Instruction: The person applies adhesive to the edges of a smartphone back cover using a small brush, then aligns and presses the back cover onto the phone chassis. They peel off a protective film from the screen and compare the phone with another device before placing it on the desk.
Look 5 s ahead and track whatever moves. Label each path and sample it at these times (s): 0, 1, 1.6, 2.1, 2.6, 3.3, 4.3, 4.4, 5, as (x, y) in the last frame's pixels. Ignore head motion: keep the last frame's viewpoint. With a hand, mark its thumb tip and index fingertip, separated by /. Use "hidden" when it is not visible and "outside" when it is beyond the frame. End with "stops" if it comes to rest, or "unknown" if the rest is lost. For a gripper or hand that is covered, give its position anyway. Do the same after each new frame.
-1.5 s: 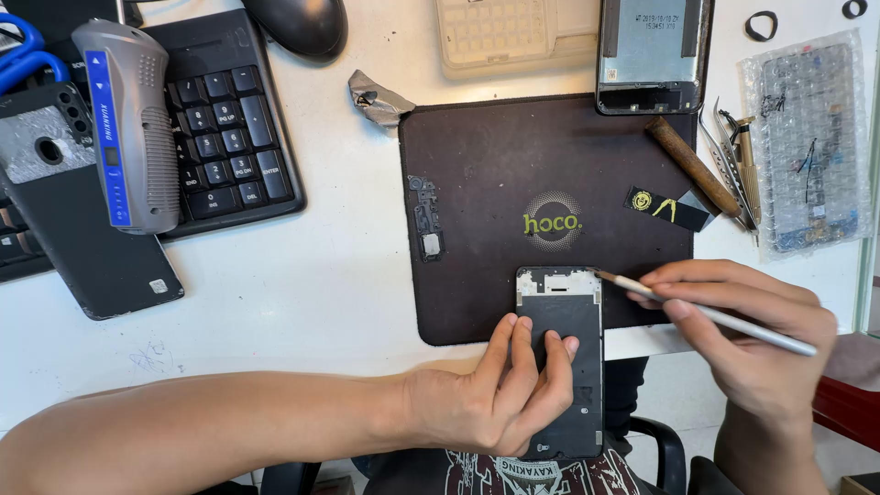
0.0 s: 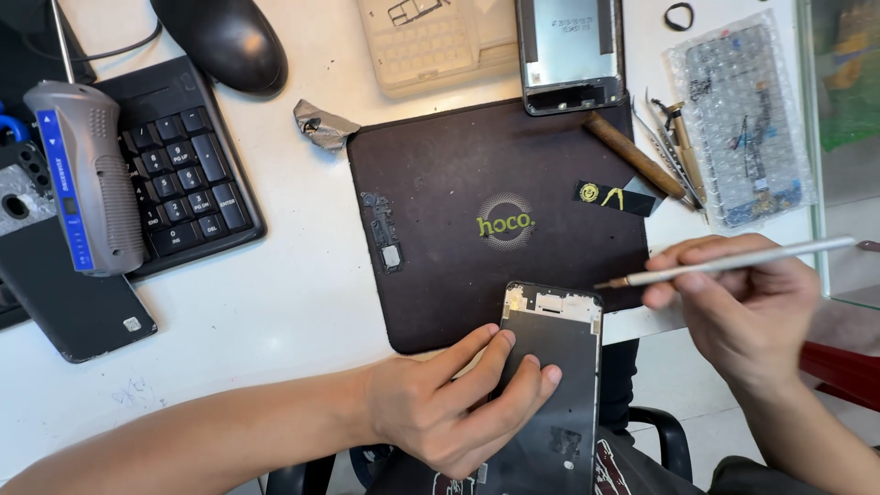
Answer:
black smartphone chassis frame: (545, 395) (541, 325) (497, 323) (494, 325) stops
silver precision craft knife: (723, 264) hidden (720, 326) (665, 337) (657, 332) (673, 311) (664, 315) (614, 321) (542, 332)
left hand: (516, 390)/(546, 363) (515, 426)/(541, 341) (497, 361)/(514, 319) (498, 355)/(521, 320) (497, 356)/(519, 322) (500, 357)/(520, 322) (495, 356)/(519, 319) (497, 357)/(520, 319) (494, 375)/(496, 326)
right hand: (692, 283)/(695, 274) (614, 354)/(581, 336) (734, 317)/(648, 294) (610, 308)/(618, 290) (607, 308)/(611, 289) (613, 297)/(606, 278) (592, 306)/(588, 277) (554, 316)/(546, 289) (499, 329)/(484, 299)

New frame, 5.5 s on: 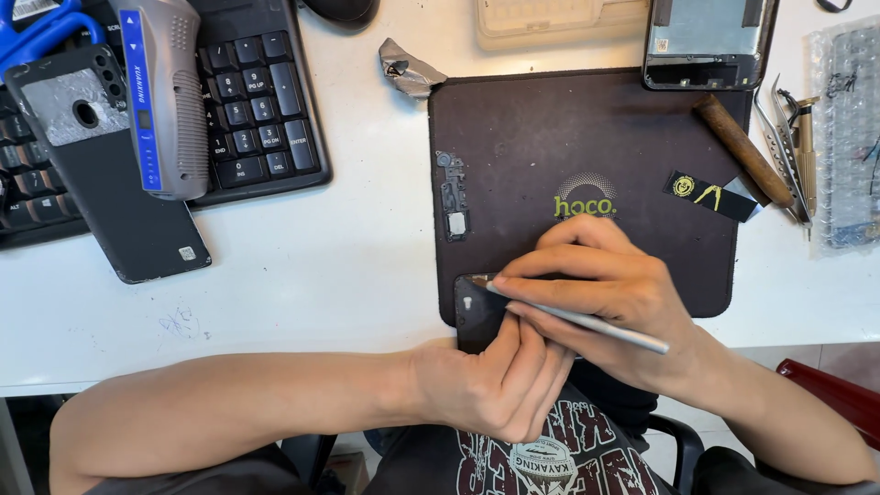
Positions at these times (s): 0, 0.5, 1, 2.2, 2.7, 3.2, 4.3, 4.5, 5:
black smartphone chassis frame: (547, 319) (552, 322) (554, 322) (571, 356) stops
silver precision craft knife: (569, 315) (567, 303) (570, 296) (686, 342) (695, 327) (704, 317) (685, 329) (705, 296) (712, 279)
left hand: (545, 367)/(553, 316) (544, 363)/(563, 314) (551, 360)/(571, 318) (559, 388)/(606, 345) (562, 394)/(603, 348) (570, 392)/(604, 349) stops
right hand: (522, 317)/(505, 284) (516, 314)/(494, 284) (520, 313)/(495, 283) (628, 302)/(642, 280) (632, 296)/(633, 274) (635, 291)/(632, 268) (626, 298)/(628, 277) (634, 290)/(619, 268) (641, 279)/(628, 255)

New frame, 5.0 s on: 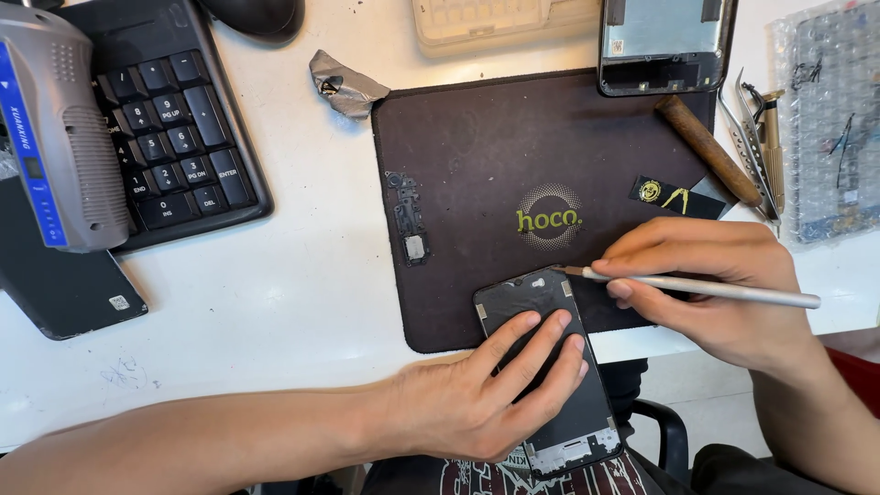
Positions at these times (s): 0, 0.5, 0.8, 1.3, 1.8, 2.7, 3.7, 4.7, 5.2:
silver precision craft knife: (685, 285) (677, 295) (686, 294) (673, 299) (670, 303) (667, 302) (613, 300) (675, 294) (615, 286)
right hand: (615, 285)/(601, 262) (612, 284)/(600, 265) (613, 286)/(601, 267) (608, 290)/(596, 267) (606, 296)/(590, 271) (607, 291)/(592, 269) (566, 313)/(542, 270) (602, 297)/(595, 248) (570, 282)/(585, 267)

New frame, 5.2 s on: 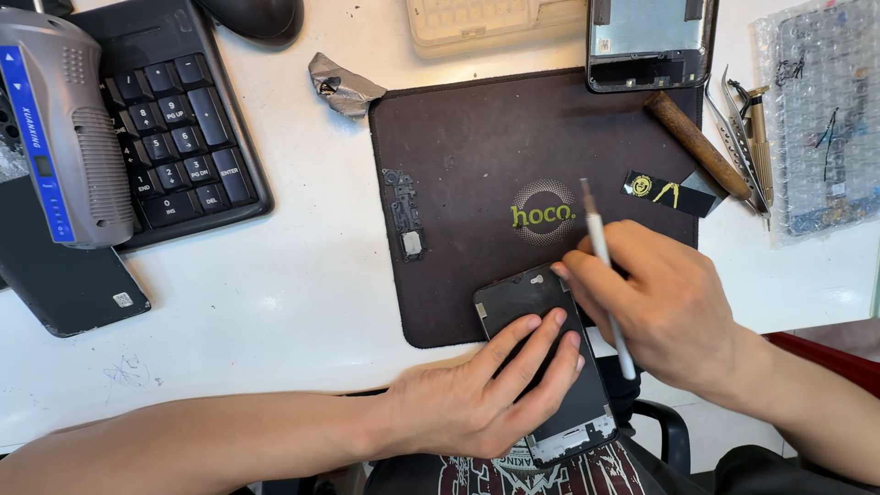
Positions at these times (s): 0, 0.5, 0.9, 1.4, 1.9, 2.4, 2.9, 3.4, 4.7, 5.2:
black smartphone chassis frame: (545, 366) (544, 365) (563, 424) (567, 440) (582, 478) outside (527, 399) (553, 372) (543, 363) (543, 364)
silver precision craft knife: (608, 279) (637, 262) (667, 287) (635, 270) (554, 266) (643, 357) (737, 452) (679, 291) (698, 315) (677, 315)
left hand: (542, 397)/(571, 349) (539, 402)/(569, 351) (555, 454)/(593, 425) (542, 467)/(591, 449) (547, 476)/outside outside (512, 423)/(558, 390) (518, 379)/(565, 340) (515, 379)/(554, 342) (516, 383)/(554, 342)
right hand: (565, 277)/(579, 261) (589, 271)/(592, 249) (596, 281)/(608, 225) (586, 257)/(559, 235) (511, 307)/(517, 247) (426, 454)/(387, 440) (699, 475)/(661, 431) (638, 284)/(634, 259) (648, 291)/(646, 277) (625, 295)/(629, 276)

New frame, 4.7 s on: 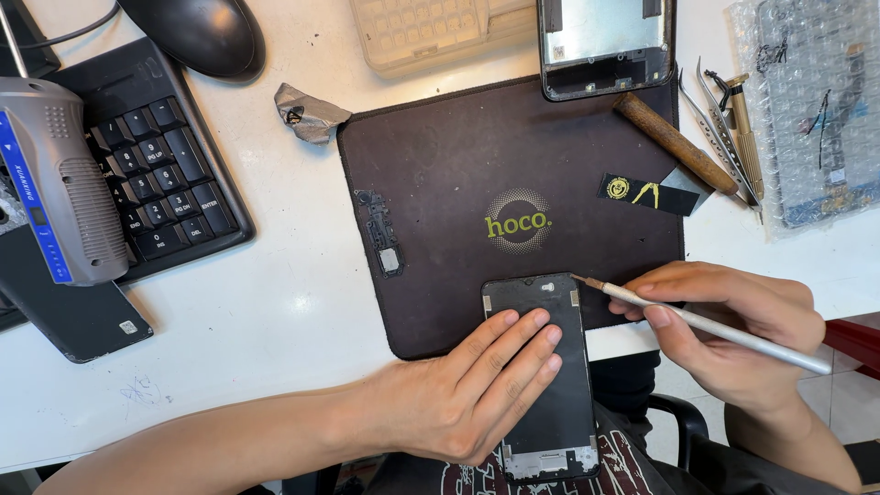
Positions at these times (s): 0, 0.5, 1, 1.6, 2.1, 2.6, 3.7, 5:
silver precision craft knife: (701, 323) (679, 323) (660, 319) (638, 322) (639, 325) (624, 322) (634, 321) (614, 325)
right hand: (648, 299)/(646, 283) (624, 303)/(628, 283) (615, 303)/(616, 281) (591, 307)/(592, 281) (587, 301)/(590, 279) (579, 307)/(581, 285) (585, 301)/(589, 282) (571, 311)/(572, 290)

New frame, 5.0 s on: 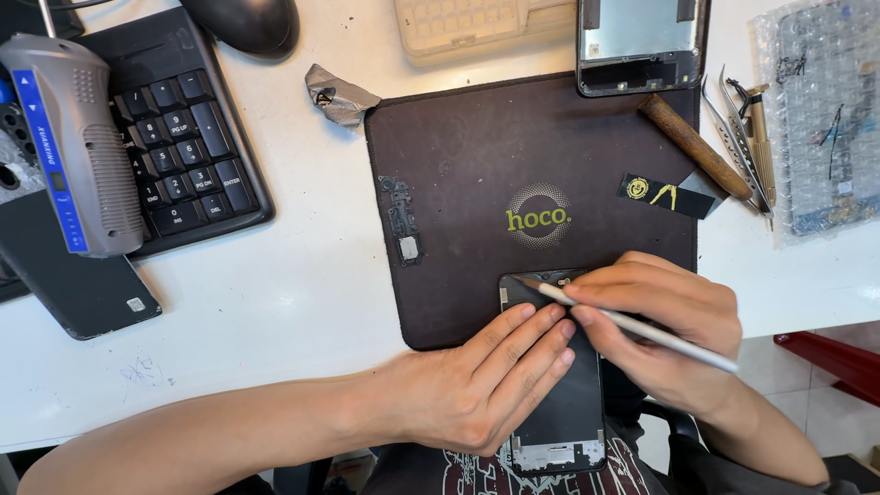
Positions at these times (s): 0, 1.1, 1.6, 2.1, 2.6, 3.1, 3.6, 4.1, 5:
black smartphone chassis frame: (551, 371) (554, 372) (552, 372) (552, 373) (553, 372) (551, 371) (551, 374) (557, 413) (534, 323)
silver precision craft knife: (626, 322) (622, 309) (625, 303) (622, 306) (627, 306) (619, 302) (641, 300) (649, 428) (762, 352)
left hand: (524, 387)/(563, 345) (519, 388)/(562, 342) (523, 389)/(562, 342) (522, 389)/(565, 345) (525, 388)/(564, 343) (525, 387)/(564, 345) (526, 385)/(563, 348) (528, 417)/(565, 381) (502, 343)/(529, 314)
right hand: (583, 307)/(585, 287) (576, 304)/(575, 281) (577, 298)/(573, 273) (573, 301)/(571, 280) (579, 296)/(577, 275) (572, 296)/(569, 274) (596, 292)/(593, 261) (606, 405)/(591, 390) (806, 370)/(683, 297)

